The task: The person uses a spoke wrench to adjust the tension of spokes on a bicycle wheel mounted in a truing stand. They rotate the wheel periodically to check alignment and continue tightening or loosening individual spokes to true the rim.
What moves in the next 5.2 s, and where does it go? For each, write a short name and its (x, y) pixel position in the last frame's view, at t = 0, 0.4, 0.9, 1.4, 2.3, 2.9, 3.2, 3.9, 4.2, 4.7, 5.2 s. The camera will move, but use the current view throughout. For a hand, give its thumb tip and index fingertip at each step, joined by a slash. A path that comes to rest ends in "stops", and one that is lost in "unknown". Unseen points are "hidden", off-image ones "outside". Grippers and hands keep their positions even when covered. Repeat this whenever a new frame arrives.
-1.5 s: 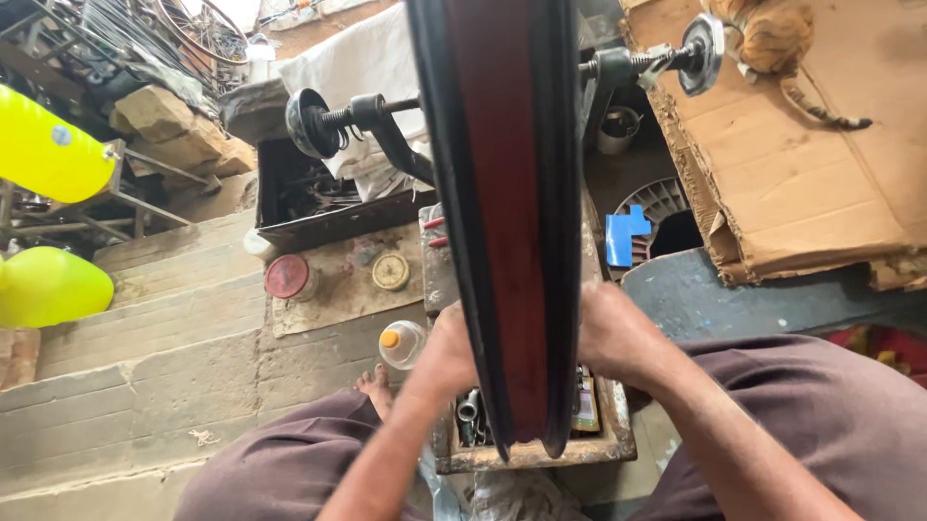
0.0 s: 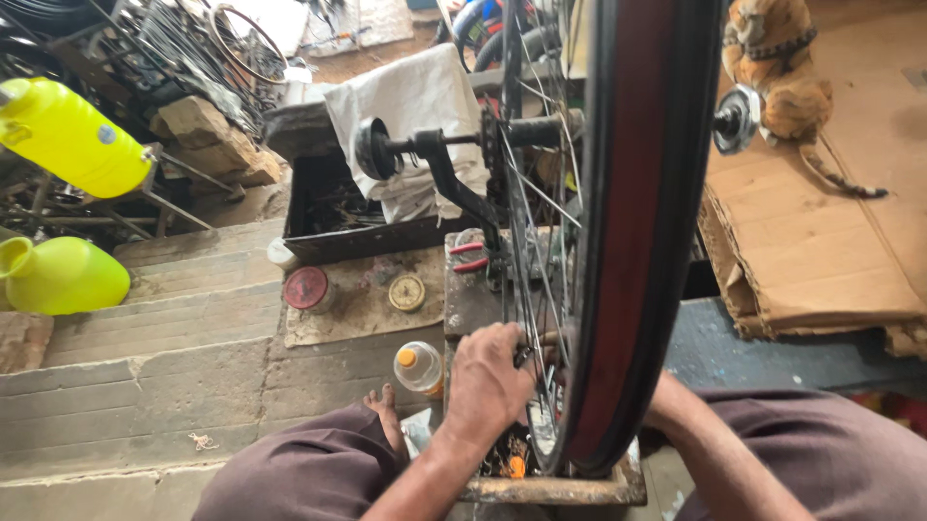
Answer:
bicycle wheel with black rim and red rim tape: (608, 217) (564, 199) (571, 196) (603, 206) (610, 204) (628, 201) (630, 200) (623, 199) (617, 200) (614, 201) (625, 201)
small metal spoke wrench: (523, 353) (524, 354) (526, 354) (527, 355) (534, 335) (525, 354) (522, 334) (535, 337) (536, 341) (536, 346) (518, 336)
left hand: (547, 350)/(521, 341) (528, 332)/(518, 304) (529, 330)/(531, 321) (561, 364)/(531, 347) (534, 328)/(534, 317) (550, 347)/(525, 347) (537, 332)/(527, 328) (539, 352)/(537, 327) (536, 344)/(528, 300) (551, 360)/(547, 349) (545, 327)/(529, 328)
right hand: (569, 391)/(551, 349) (555, 369)/(558, 337) (558, 355)/(549, 335) (569, 397)/(560, 358) (553, 332)/(536, 340) (562, 376)/(542, 328) (555, 362)/(539, 320) (553, 333)/(549, 306) (541, 349)/(541, 335) (574, 376)/(563, 348) (539, 357)/(533, 345)

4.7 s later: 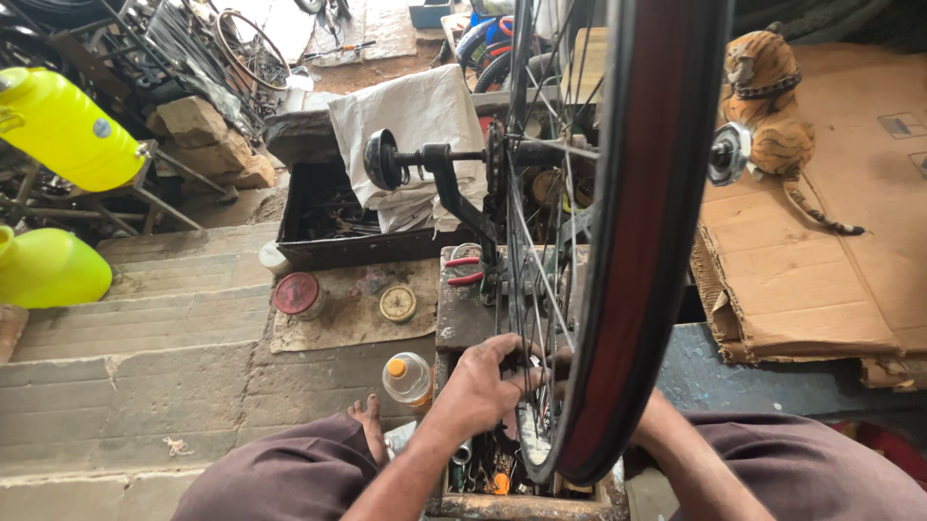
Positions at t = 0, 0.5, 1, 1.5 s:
bicycle wheel with black rim and red rim tape: (608, 224) (619, 225) (634, 221) (623, 226)
small metal spoke wrench: (527, 362) (511, 350) (528, 345) (508, 350)
left hand: (541, 376)/(538, 365) (537, 342)/(521, 344) (545, 354)/(529, 339) (522, 353)/(512, 344)
right hand: (562, 394)/(552, 365) (529, 373)/(524, 360) (536, 366)/(543, 357) (532, 355)/(519, 352)

